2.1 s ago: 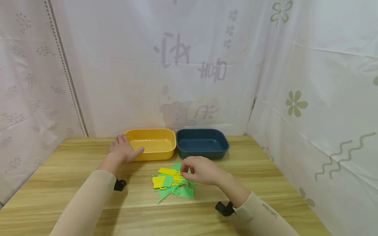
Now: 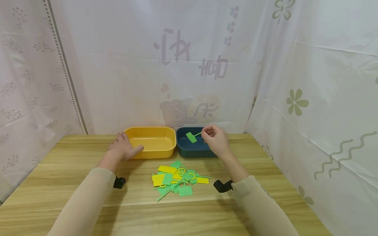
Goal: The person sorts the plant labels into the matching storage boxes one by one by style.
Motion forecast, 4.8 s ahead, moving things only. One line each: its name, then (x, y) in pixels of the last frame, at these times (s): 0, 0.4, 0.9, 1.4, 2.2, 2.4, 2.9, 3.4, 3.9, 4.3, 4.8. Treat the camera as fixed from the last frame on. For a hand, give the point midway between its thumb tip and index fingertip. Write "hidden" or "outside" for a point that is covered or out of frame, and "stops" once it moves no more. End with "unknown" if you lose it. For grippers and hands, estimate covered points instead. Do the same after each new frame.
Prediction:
green T-shaped plant label: (192, 137) (198, 137) (197, 147) stops
right hand: (208, 132) (213, 131) (214, 131) (214, 133) (196, 146) (191, 153) (189, 177) (191, 182) stops

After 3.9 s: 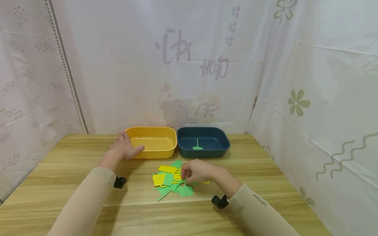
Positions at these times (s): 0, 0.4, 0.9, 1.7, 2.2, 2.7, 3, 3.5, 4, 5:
green square-headed plant label: (169, 179) (170, 179) (170, 178) (170, 170) (172, 158) (180, 141) (187, 135) (197, 133) (202, 137) (203, 146)
right hand: (192, 181) (192, 182) (193, 181) (191, 173) (192, 162) (198, 148) (205, 143) (213, 141) (218, 141) (210, 144)

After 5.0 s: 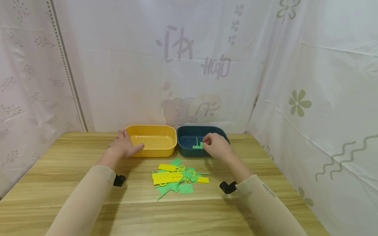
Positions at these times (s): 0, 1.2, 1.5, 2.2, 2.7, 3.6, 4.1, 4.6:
green square-headed plant label: (186, 188) (186, 188) (186, 188) (184, 189) (174, 184) (168, 173) (170, 159) (175, 148)
right hand: (210, 143) (192, 163) (191, 170) (192, 172) (193, 173) (191, 166) (194, 156) (198, 147)

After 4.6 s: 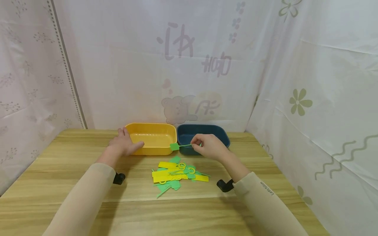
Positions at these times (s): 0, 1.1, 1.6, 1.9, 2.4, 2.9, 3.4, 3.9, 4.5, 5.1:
green square-headed plant label: (175, 147) (199, 144) stops
green T-shaped plant label: (191, 176) (191, 176) (191, 176) (191, 176) (191, 176) hidden hidden hidden (177, 170) (176, 160)
right hand: (199, 146) (217, 138) (208, 141) (200, 147) (188, 158) (179, 173) (179, 176) (179, 166) (180, 163) (187, 149)

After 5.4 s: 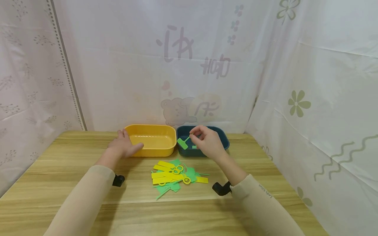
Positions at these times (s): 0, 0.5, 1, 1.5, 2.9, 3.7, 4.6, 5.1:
green T-shaped plant label: (182, 144) (200, 136) (210, 147) (210, 147) (210, 147) (210, 147) hidden hidden
green square-headed plant label: (191, 171) (191, 171) (191, 171) (191, 171) (191, 171) (189, 167) (189, 154) (195, 141)
right hand: (197, 136) (215, 131) (225, 134) (217, 137) (197, 175) (198, 168) (199, 155) (205, 143)

